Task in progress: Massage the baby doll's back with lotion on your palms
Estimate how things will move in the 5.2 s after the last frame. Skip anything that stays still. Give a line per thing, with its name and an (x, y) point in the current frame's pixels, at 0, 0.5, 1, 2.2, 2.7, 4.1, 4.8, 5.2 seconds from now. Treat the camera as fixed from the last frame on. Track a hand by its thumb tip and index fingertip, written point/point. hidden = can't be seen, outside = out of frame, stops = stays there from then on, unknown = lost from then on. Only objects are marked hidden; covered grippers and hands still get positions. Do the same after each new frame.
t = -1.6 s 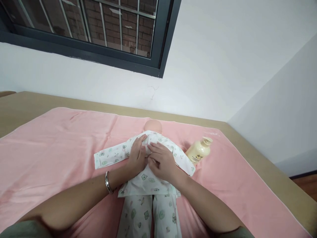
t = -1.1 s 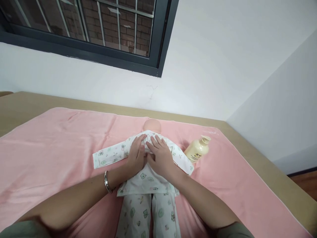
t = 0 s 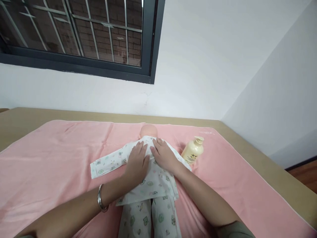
left hand: (147, 153)/(148, 143) (148, 155)/(150, 146) (144, 150)/(145, 142) (145, 154)/(147, 145) (146, 154)/(149, 147) (146, 156)/(147, 145) (143, 148)/(146, 140) (140, 149)/(142, 141)

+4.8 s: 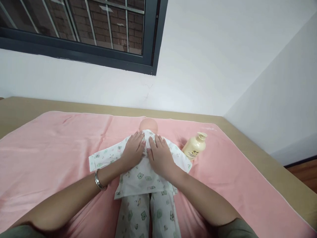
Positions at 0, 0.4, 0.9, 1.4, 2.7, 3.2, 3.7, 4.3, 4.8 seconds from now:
left hand: (144, 143)/(147, 134) (141, 144)/(142, 135) (139, 143)/(140, 134) (163, 132)/(173, 138) (162, 138)/(181, 141) (169, 143)/(172, 135) (136, 137)/(141, 134) (136, 141)/(138, 134) (137, 144)/(137, 132)

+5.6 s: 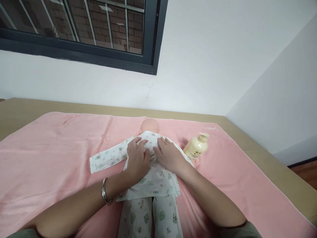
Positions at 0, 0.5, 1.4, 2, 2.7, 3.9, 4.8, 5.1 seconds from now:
left hand: (147, 148)/(147, 140) (148, 146)/(147, 137) (148, 147)/(149, 139) (146, 144)/(146, 136) (146, 143)/(146, 136) (147, 146)/(149, 139) (144, 139)/(146, 136) (150, 148)/(151, 139)
right hand: (158, 143)/(159, 136) (154, 145)/(158, 135) (154, 145)/(156, 136) (155, 141)/(156, 133) (154, 143)/(155, 135) (155, 142)/(155, 134) (152, 147)/(154, 137) (155, 141)/(157, 136)

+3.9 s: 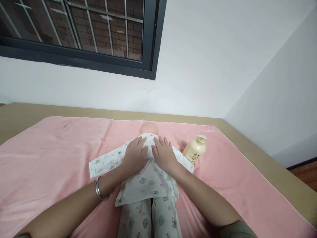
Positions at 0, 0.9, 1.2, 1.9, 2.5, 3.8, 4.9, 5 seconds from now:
baby doll in white patterned pajamas: (148, 173) (147, 172) (150, 171) (147, 171) (149, 180) (152, 200) (146, 199) (146, 199)
left hand: (146, 149)/(148, 143) (143, 143)/(145, 139) (149, 151)/(150, 142) (143, 142)/(145, 137) (142, 194)/(139, 194) (152, 208)/(142, 219) (151, 125)/(174, 132) (143, 122)/(169, 125)
right hand: (154, 145)/(154, 137) (151, 150)/(153, 140) (154, 144)/(156, 139) (148, 151)/(150, 140) (157, 194)/(153, 188) (157, 211)/(157, 204) (154, 146)/(158, 127) (137, 163)/(144, 135)

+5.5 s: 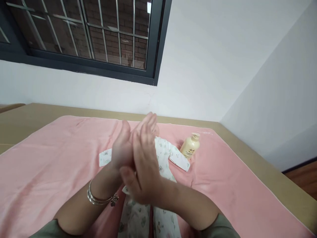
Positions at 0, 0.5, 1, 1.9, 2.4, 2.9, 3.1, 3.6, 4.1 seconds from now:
baby doll in white patterned pajamas: (150, 175) (150, 175) (149, 169) (151, 168) (150, 168) (150, 168) (151, 167) (151, 169) (150, 166)
left hand: (128, 117)/(154, 114) (149, 153)/(165, 145) (144, 136)/(141, 129) (142, 139)/(140, 132) (144, 141)/(148, 137) (146, 141)/(146, 136) (147, 145)/(150, 139) (148, 144)/(150, 138) (147, 139)/(147, 136)
right hand: (123, 161)/(141, 126) (144, 177)/(161, 141) (146, 147)/(145, 137) (151, 147)/(150, 138) (155, 142)/(156, 137) (152, 143)/(154, 136) (153, 142)/(155, 136) stops

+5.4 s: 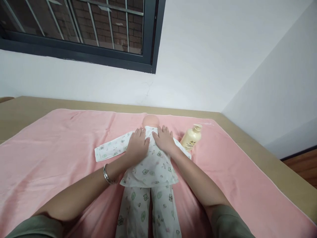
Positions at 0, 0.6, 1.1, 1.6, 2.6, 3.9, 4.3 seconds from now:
left hand: (147, 136)/(146, 130) (149, 138)/(148, 130) (148, 138)/(150, 131) (147, 138)/(150, 134) (143, 135)/(144, 130) (176, 135)/(185, 145) (144, 115)/(168, 121)
right hand: (152, 134)/(156, 128) (156, 130)/(157, 129) (154, 133)/(157, 129) (154, 134)/(157, 129) (145, 142)/(145, 131) (190, 126)/(192, 126) (136, 166)/(136, 134)

